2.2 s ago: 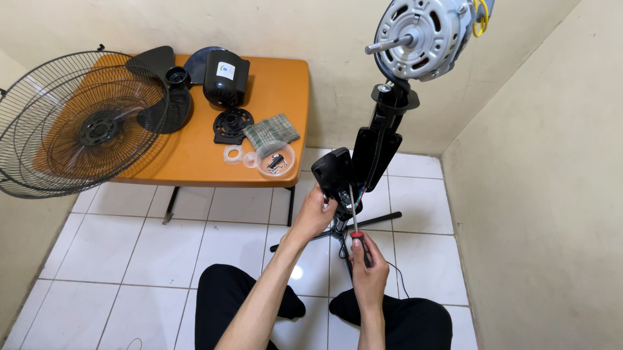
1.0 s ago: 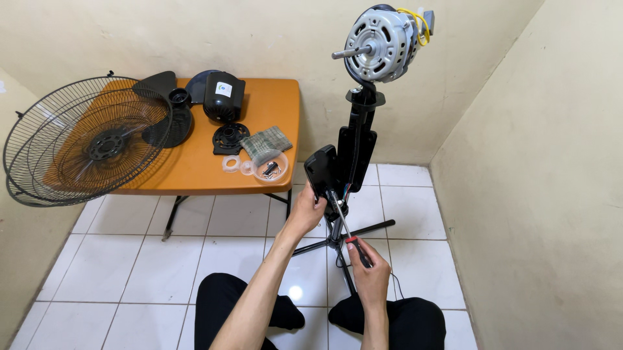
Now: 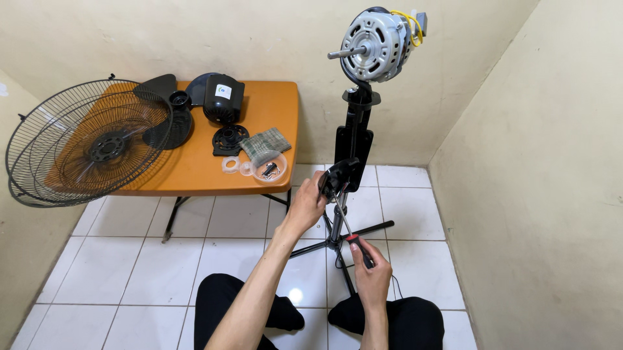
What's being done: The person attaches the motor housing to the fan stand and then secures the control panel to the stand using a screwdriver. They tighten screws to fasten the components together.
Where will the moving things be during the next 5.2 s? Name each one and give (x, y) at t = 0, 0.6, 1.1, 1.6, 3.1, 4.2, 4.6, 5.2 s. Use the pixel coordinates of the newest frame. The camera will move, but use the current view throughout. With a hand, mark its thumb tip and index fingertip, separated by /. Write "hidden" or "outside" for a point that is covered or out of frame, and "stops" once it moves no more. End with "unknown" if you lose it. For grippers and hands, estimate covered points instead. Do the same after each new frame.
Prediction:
red and black screwdriver: (351, 236) (351, 238) (350, 238) (347, 240) (344, 234) (347, 231) (353, 230) (361, 226)
black plastic control panel: (337, 179) (340, 180) (337, 179) (333, 178) (323, 171) (315, 174) (320, 174) (320, 170)
right hand: (353, 245)/(358, 238) (350, 248)/(353, 242) (344, 251)/(351, 242) (347, 247)/(344, 242) (335, 242)/(340, 237) (342, 242)/(352, 235) (347, 244)/(355, 235) (360, 239)/(367, 226)

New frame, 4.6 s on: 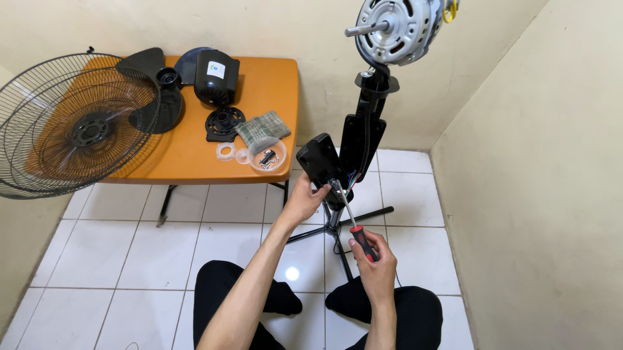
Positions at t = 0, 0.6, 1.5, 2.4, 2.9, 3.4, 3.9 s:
red and black screwdriver: (356, 227) (366, 224) (371, 226) (366, 221) (358, 217) (355, 224) (353, 222)
left hand: (329, 186)/(324, 170) (336, 189)/(326, 169) (341, 188)/(327, 164) (332, 188)/(326, 163) (327, 184)/(325, 159) (331, 185)/(326, 165) (327, 184)/(325, 157)
right hand: (350, 242)/(359, 232) (365, 238)/(372, 224) (373, 241)/(380, 225) (370, 228)/(368, 219) (358, 233)/(364, 215) (364, 228)/(355, 229) (361, 234)/(362, 226)

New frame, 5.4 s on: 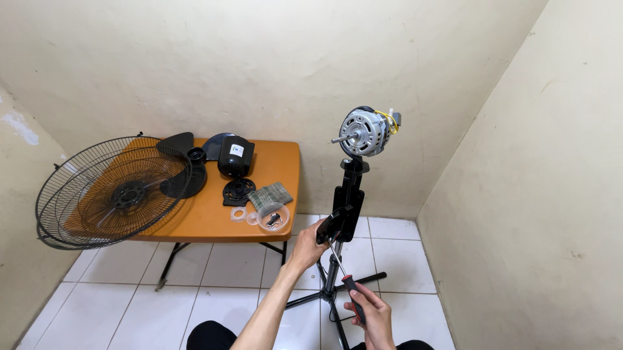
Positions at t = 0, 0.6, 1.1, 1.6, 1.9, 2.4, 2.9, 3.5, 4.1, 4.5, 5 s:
right hand: (355, 292)/(354, 285) (352, 292)/(351, 291) (355, 290)/(350, 287) (353, 289)/(355, 281) (350, 297)/(361, 284) (353, 298)/(365, 287) (359, 290)/(355, 289) (355, 281)/(360, 275) (358, 280)/(357, 274) (357, 277)/(353, 275) (352, 282)/(353, 276)

